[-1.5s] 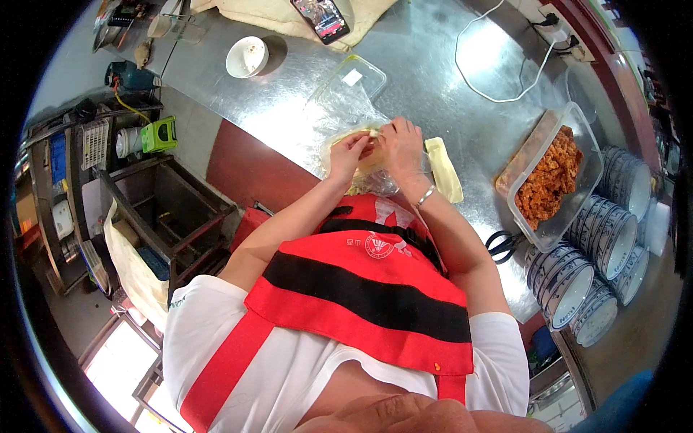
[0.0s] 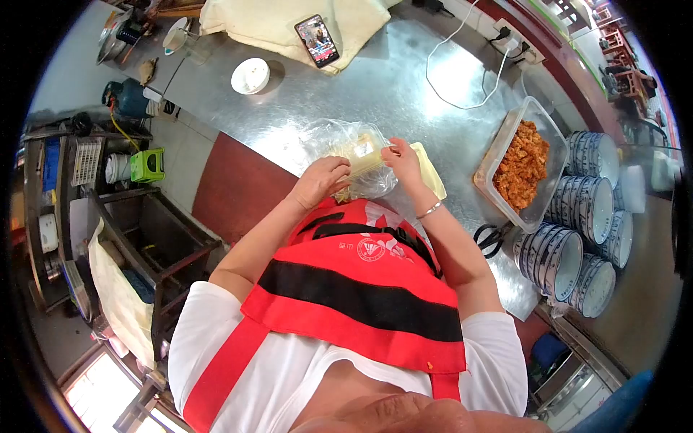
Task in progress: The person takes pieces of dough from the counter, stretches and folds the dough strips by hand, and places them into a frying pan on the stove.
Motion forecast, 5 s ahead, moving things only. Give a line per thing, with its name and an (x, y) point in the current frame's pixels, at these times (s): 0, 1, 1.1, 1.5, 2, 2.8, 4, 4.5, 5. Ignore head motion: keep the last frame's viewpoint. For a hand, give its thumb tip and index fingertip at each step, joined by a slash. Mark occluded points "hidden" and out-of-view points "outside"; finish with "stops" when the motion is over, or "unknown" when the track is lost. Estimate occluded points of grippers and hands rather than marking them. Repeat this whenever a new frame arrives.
pale dough strip: (429, 171) (429, 171) (429, 171) (429, 171) (425, 170) (426, 179) (424, 243) (443, 252) (448, 257)
left hand: (344, 184)/(347, 173) (349, 181)/(335, 140) (350, 181)/(335, 141) (351, 179)/(335, 140) (420, 183)/(430, 158) (434, 167)/(430, 156) (358, 206)/(354, 211) (352, 184)/(348, 190) (334, 172)/(332, 169)
right hand: (385, 148)/(388, 143) (381, 152)/(384, 144) (382, 152)/(382, 144) (401, 161)/(410, 149) (431, 196)/(440, 190) (445, 205)/(442, 199) (488, 299)/(488, 296) (516, 324)/(516, 323) (530, 330)/(529, 328)

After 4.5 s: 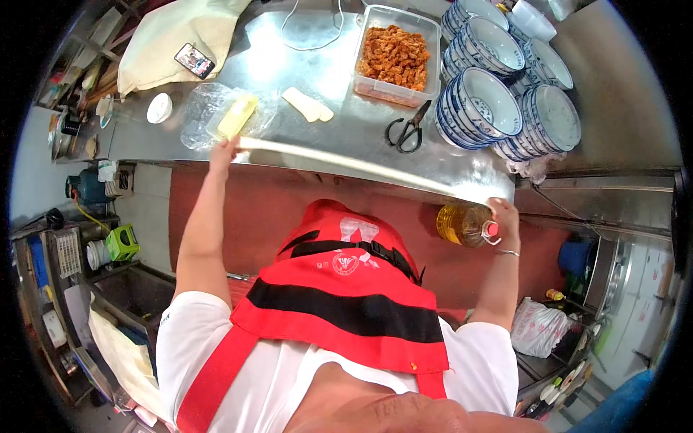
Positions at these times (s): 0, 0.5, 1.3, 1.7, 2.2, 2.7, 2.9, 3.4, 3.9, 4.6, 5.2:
pale dough strip: (363, 167) (373, 165) (403, 172) (401, 160) (427, 131) (426, 134) (424, 138) (416, 146) (400, 145) (387, 164) (392, 157)
left hand: (238, 136)/(239, 144) (220, 133)/(222, 135) (260, 144)/(266, 142) (421, 132)/(425, 102) (423, 136)/(431, 144) (413, 142)/(421, 148) (410, 147)/(421, 151) (405, 165)/(420, 157) (395, 166)/(413, 154) (377, 174)/(379, 183) (394, 134)/(406, 135)
right hand: (491, 203)/(491, 203) (509, 196)/(507, 196) (514, 171)/(512, 167) (463, 122)/(464, 117) (472, 78)/(468, 76) (498, 65)/(488, 63) (502, 64)/(487, 61) (486, 81)/(472, 78) (447, 108)/(437, 105) (411, 123)/(407, 120) (430, 94)/(407, 96)

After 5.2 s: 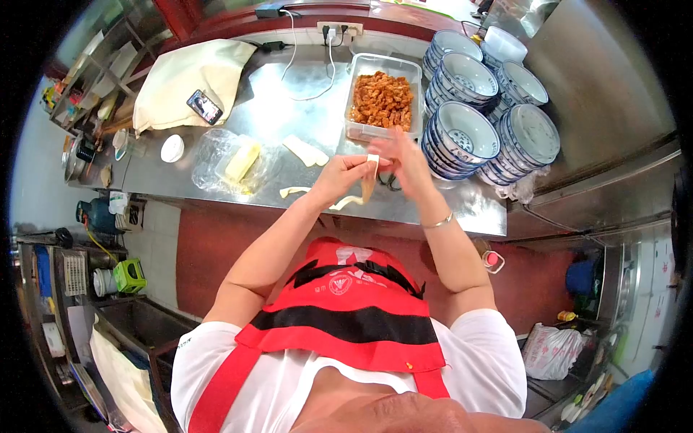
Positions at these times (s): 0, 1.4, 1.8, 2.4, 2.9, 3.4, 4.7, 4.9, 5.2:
pale dough strip: (368, 184) (345, 140) (331, 131) (326, 157) (306, 167) (292, 159) (300, 149) (298, 148) (304, 136)
left hand: (372, 167)/(383, 167) (340, 112)/(367, 111) (324, 73)/(347, 67) (288, 126)/(334, 141) (309, 189)/(329, 186) (252, 113)/(281, 96) (309, 185)/(311, 165) (299, 172)/(299, 160) (253, 171)/(267, 158)
right hand: (400, 129)/(382, 133) (376, 158)/(350, 167) (339, 161)/(331, 156) (334, 138)/(321, 125) (310, 111)/(311, 94) (312, 163)/(291, 183) (311, 138)/(279, 117) (308, 139)/(287, 105) (345, 102)/(337, 80)

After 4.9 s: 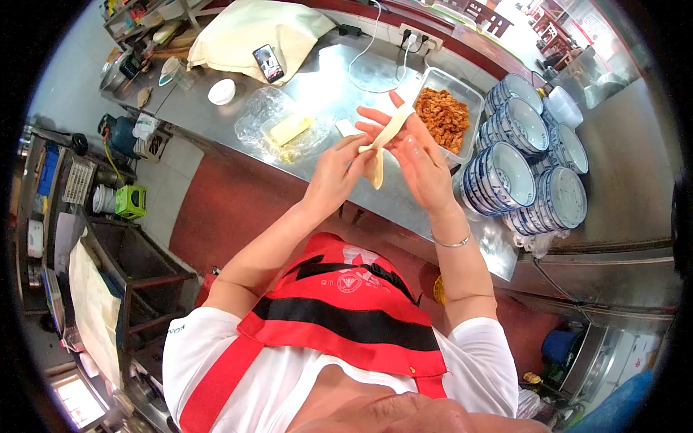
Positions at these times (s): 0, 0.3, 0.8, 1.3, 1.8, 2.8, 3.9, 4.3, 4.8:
pale dough strip: (387, 134) (390, 126) (400, 129) (394, 103) (379, 89) (142, 231) hidden outside outside
left hand: (373, 157)/(374, 146) (324, 139)/(341, 132) (339, 154)/(346, 156) (369, 119)/(386, 113) (344, 144)/(352, 133) (112, 279)/(115, 268) unknown
right hand: (417, 131)/(395, 92) (447, 112)/(439, 89) (418, 114)/(440, 73) (401, 98)/(430, 59) (390, 66)/(430, 21) (164, 180)/(181, 103) unknown

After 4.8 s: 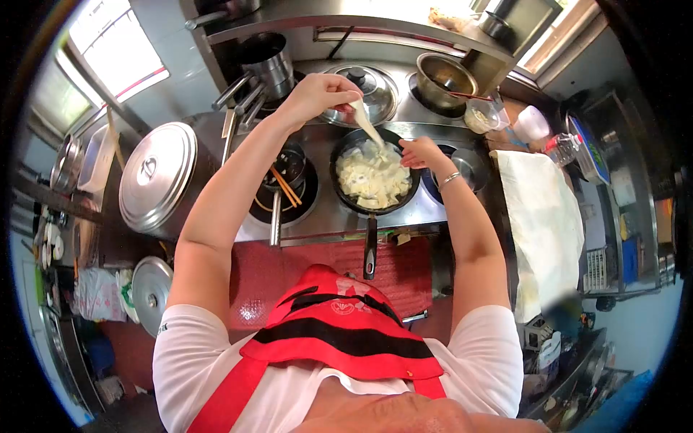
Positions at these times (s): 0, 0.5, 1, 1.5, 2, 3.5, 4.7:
pale dough strip: (368, 127) (403, 103) (410, 103) (407, 154) (409, 162) hidden hidden
left hand: (356, 90)/(359, 95) (407, 60)/(410, 56) (399, 116)/(408, 124) (389, 148)/(395, 152) (401, 156)/(402, 163) (375, 172)/(381, 168) outside
right hand: (399, 139)/(403, 151) (407, 73)/(405, 76) (444, 75)/(436, 76) (450, 158)/(445, 157) (454, 151)/(421, 145) (401, 203)/(403, 200) outside

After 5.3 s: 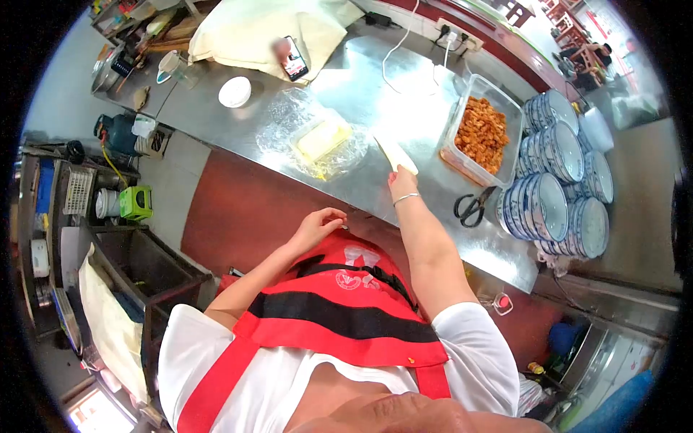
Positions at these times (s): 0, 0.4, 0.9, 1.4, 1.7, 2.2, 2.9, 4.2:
pale dough strip: (398, 156) (397, 150) (402, 139) (433, 195) (439, 210) (442, 218) (472, 228) (488, 243)
left hand: (339, 222)/(343, 216) (349, 211)/(352, 207) (378, 164)/(387, 172) (409, 180)/(416, 184) (419, 196)/(421, 198) (381, 182)/(379, 185) (339, 139)/(341, 140) (331, 153)/(331, 154)
right hand: (399, 165)/(398, 168) (399, 159)/(400, 164) (409, 142)/(412, 142) (452, 198)/(450, 196) (456, 208)/(455, 206) (492, 243)/(493, 246) (546, 282)/(543, 281) (562, 308)/(560, 305)

